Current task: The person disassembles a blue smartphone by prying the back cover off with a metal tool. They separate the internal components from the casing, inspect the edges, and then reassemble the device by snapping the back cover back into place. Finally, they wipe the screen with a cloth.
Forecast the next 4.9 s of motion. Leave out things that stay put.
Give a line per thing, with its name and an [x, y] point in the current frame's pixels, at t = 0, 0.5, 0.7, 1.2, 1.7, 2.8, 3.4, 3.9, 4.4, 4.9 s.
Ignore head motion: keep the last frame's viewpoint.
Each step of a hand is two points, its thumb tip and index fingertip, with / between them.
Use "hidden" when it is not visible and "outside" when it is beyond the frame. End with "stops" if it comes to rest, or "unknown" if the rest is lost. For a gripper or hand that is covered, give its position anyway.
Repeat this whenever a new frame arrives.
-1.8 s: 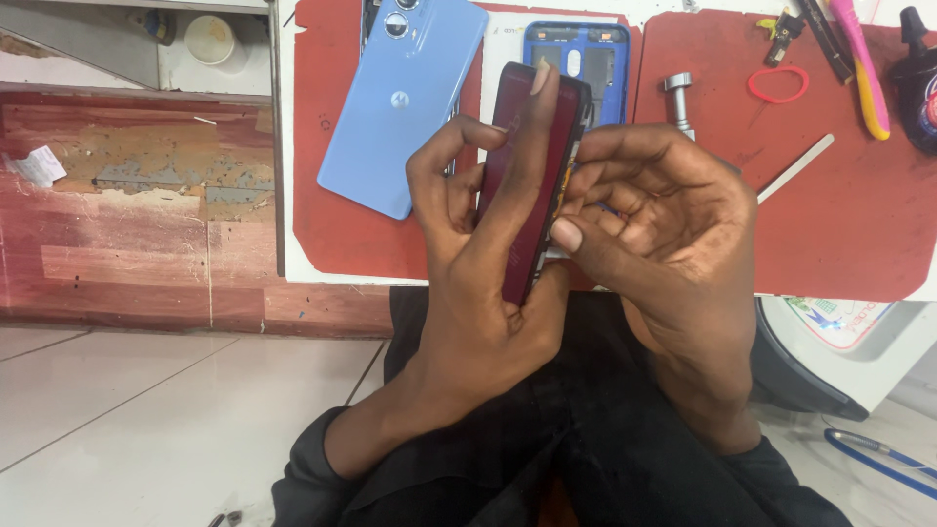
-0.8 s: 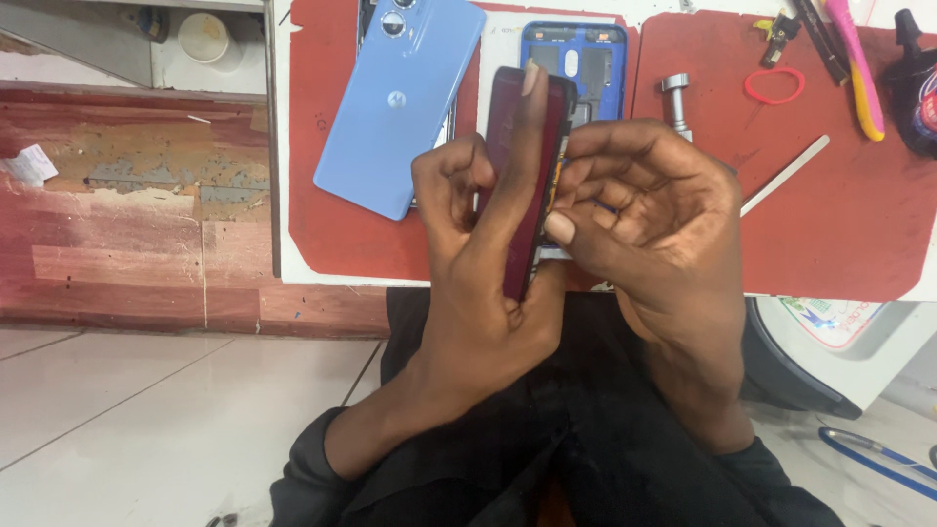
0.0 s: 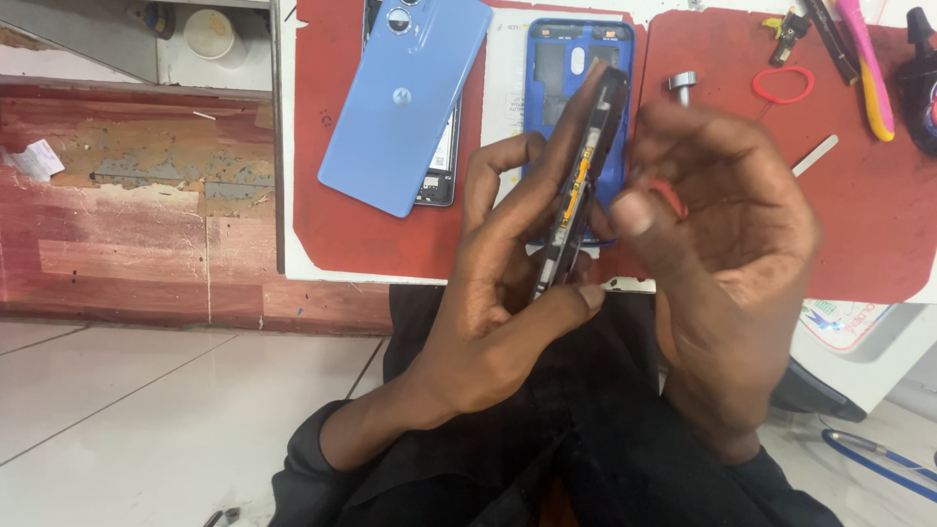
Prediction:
black smartphone body with screen: [583, 179] [611, 161] [613, 127] [734, 97] [706, 116] [663, 124] [656, 125] [649, 134] [647, 130] [639, 128]
dark blue phone back cover: [564, 110] [622, 226] [548, 277] [569, 190] [580, 128] stops
left hand: [583, 300]/[573, 122] [571, 217]/[583, 107] [569, 176]/[572, 84] [563, 258]/[564, 122] [640, 209]/[638, 167] [617, 200]/[624, 155] [612, 200]/[614, 177] [608, 194]/[609, 177] [613, 184]/[617, 172] [603, 188]/[607, 170]
right hand: [617, 203]/[649, 127] [559, 327]/[630, 118] [593, 238]/[600, 83] [756, 166]/[712, 49] [613, 270]/[712, 89] [577, 257]/[734, 85] [570, 259]/[714, 71] [562, 266]/[710, 81] [557, 264]/[699, 65] [555, 267]/[695, 69]

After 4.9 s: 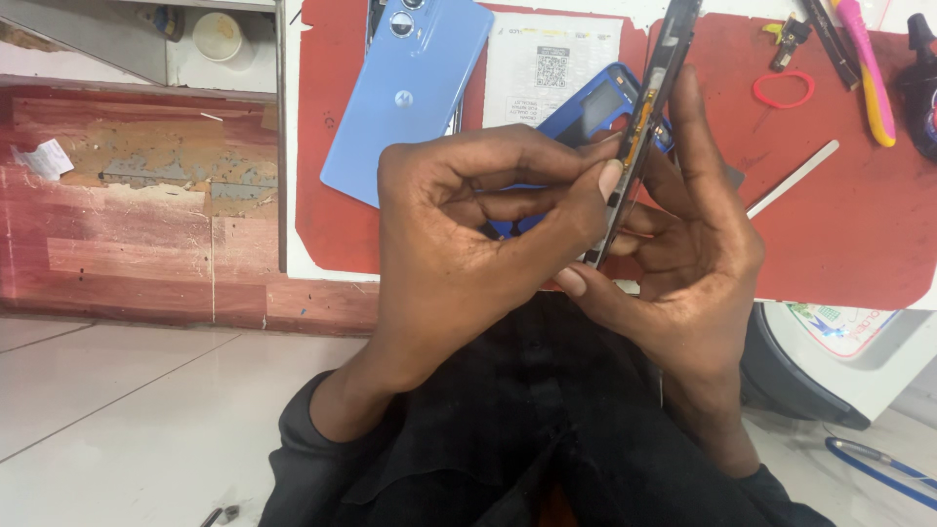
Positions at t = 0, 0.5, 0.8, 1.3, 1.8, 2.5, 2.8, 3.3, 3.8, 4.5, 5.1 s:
black smartphone body with screen: [641, 126] [640, 127] [635, 127] [636, 129] [496, 183] [408, 169] [429, 176] [449, 176] [472, 162] [498, 155] [744, 130]
dark blue phone back cover: [583, 123] [583, 123] [583, 123] [583, 123] [583, 123] [589, 171] [590, 191] [581, 244] [572, 295] [591, 304] [560, 207]
left hand: [604, 184]/[609, 167] [604, 191]/[599, 175] [595, 184]/[598, 172] [605, 186]/[597, 188] [550, 204]/[479, 54] [437, 168]/[405, 60] [456, 180]/[469, 81] [446, 229]/[502, 22] [472, 218]/[522, 50] [477, 143]/[496, 21] [489, 66]/[549, 30]
right hand: [556, 265]/[698, 68] [558, 260]/[697, 74] [556, 262]/[694, 77] [559, 265]/[699, 74] [506, 300]/[640, 96] [598, 205]/[624, 221] [628, 215]/[628, 218] [607, 230]/[599, 236] [582, 217]/[577, 229] [558, 197]/[542, 115] [716, 207]/[751, 149]

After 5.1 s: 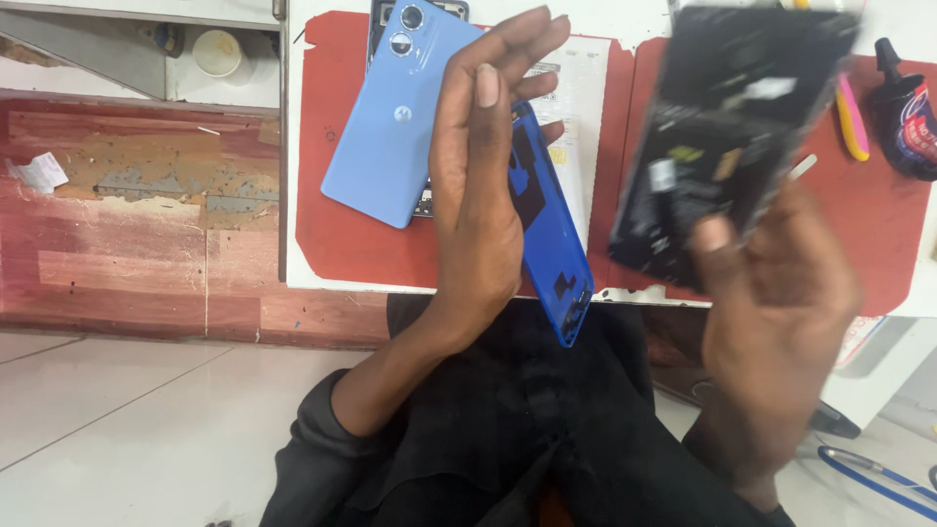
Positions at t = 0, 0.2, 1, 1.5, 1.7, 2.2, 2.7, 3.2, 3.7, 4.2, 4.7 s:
black smartphone body with screen: [725, 146] [647, 183] [592, 211] [552, 211] [553, 215] [552, 214] [551, 224] [550, 227] [547, 237] [535, 237] [476, 219]
dark blue phone back cover: [549, 222] [553, 223] [554, 252] [551, 267] [547, 274] [535, 254] [542, 224] [543, 224] [548, 234] [536, 234] [479, 216]
left hand: [479, 89]/[537, 53] [487, 89]/[552, 61] [492, 99]/[576, 69] [489, 81]/[574, 40] [506, 83]/[580, 52] [493, 92]/[532, 37] [466, 174]/[538, 83] [512, 206]/[549, 138] [514, 211]/[528, 111] [564, 223]/[522, 161] [485, 202]/[451, 139]
right hand: [700, 220]/[732, 164] [638, 248]/[672, 180] [596, 263]/[628, 204] [573, 301]/[591, 218] [569, 311]/[578, 220] [577, 305]/[569, 221] [518, 335]/[582, 218] [515, 340]/[580, 224] [594, 157]/[584, 128] [608, 161]/[590, 139] [565, 266]/[533, 248]

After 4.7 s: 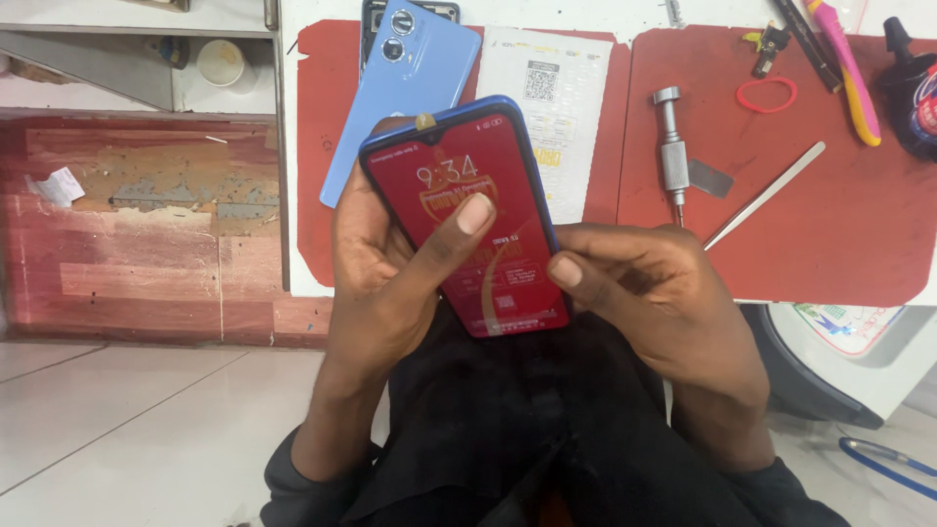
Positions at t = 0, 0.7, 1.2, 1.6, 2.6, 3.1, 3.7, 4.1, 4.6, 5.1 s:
black smartphone body with screen: [468, 220] [450, 224] [433, 225] [439, 224] [424, 197] [447, 214] [503, 216] [520, 228] [508, 222] [502, 225]
dark blue phone back cover: [471, 217] [453, 221] [434, 222] [440, 221] [426, 194] [450, 211] [503, 213] [523, 225] [511, 219] [503, 222]
left hand: [474, 202]/[440, 140] [511, 193]/[449, 113] [504, 193]/[422, 127] [503, 200]/[428, 144] [455, 142]/[392, 120] [465, 176]/[410, 136] [552, 191]/[485, 157] [552, 182]/[503, 146] [534, 171]/[486, 148] [544, 176]/[491, 137]
right hand: [561, 264]/[530, 247] [530, 273]/[515, 235] [496, 290]/[488, 257] [500, 280]/[496, 254] [494, 312]/[475, 286] [508, 320]/[497, 275] [563, 239]/[576, 212] [621, 232]/[559, 239] [598, 231]/[542, 218] [597, 229]/[541, 232]

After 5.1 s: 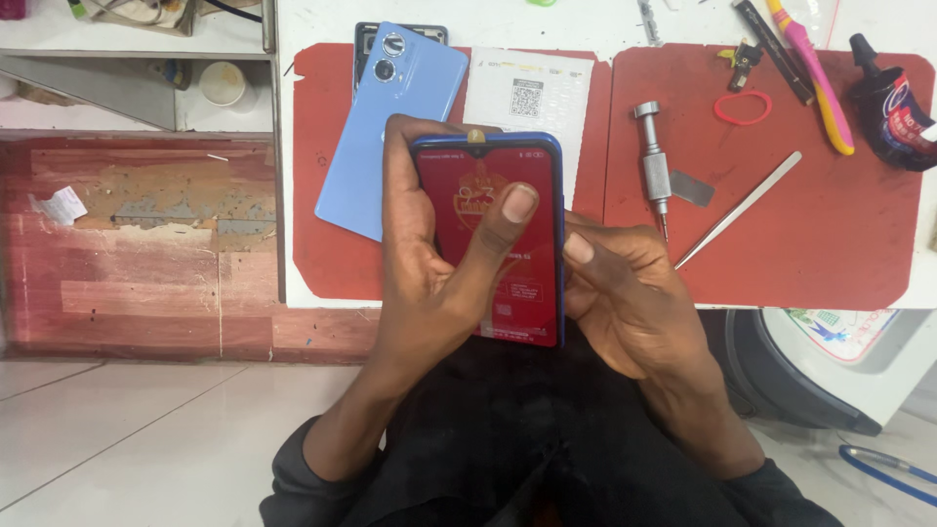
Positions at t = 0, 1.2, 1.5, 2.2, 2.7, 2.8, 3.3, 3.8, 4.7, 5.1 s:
black smartphone body with screen: [493, 237] [507, 245] [498, 244] [567, 231] [575, 222] [570, 239] [545, 216] [529, 207] [531, 199] [541, 188]
dark blue phone back cover: [495, 234] [508, 242] [499, 241] [569, 215] [559, 231] [559, 255] [545, 228] [530, 240] [528, 216] [542, 204]
left hand: [529, 191]/[480, 155] [532, 200]/[488, 178] [528, 197]/[480, 157] [511, 219]/[539, 170] [538, 207]/[560, 146] [555, 246]/[589, 216] [525, 216]/[513, 193] [509, 229]/[533, 214] [537, 220]/[503, 173] [509, 206]/[503, 194]
right hand: [586, 239]/[532, 243] [594, 244]/[538, 248] [583, 237]/[540, 251] [625, 244]/[601, 202] [619, 210]/[562, 192] [618, 222]/[578, 201] [627, 295]/[656, 209] [644, 217]/[647, 197] [585, 204]/[578, 195] [599, 197]/[618, 178]

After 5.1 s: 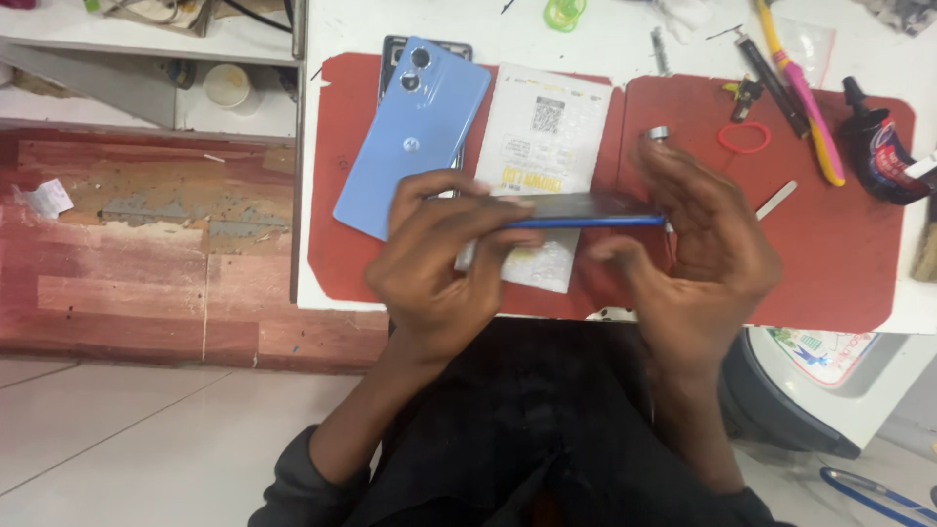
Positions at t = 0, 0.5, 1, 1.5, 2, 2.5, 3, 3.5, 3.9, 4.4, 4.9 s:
black smartphone body with screen: [553, 208] [593, 261] [602, 255] [587, 276] [589, 282] [572, 285] [540, 252] [538, 256] [514, 261] [575, 253] [547, 244]
dark blue phone back cover: [553, 222] [587, 278] [598, 272] [592, 301] [592, 309] [568, 307] [534, 275] [534, 280] [519, 276] [582, 258] [551, 246]
left hand: [521, 223]/[518, 212] [536, 245]/[520, 235] [560, 268]/[555, 236] [642, 360]/[605, 285] [645, 356]/[612, 298] [567, 346]/[551, 289] [448, 264]/[468, 239] [448, 311]/[428, 235] [478, 376]/[400, 300] [608, 367]/[586, 295] [324, 292]/[387, 154]
right hand: [607, 219]/[626, 203] [719, 264]/[718, 280] [711, 273]/[714, 260] [660, 306]/[700, 298] [665, 312]/[698, 302] [622, 325]/[689, 283] [565, 270]/[602, 271] [554, 304]/[634, 259] [586, 271]/[592, 138] [656, 242]/[613, 121] [638, 207]/[554, 99]

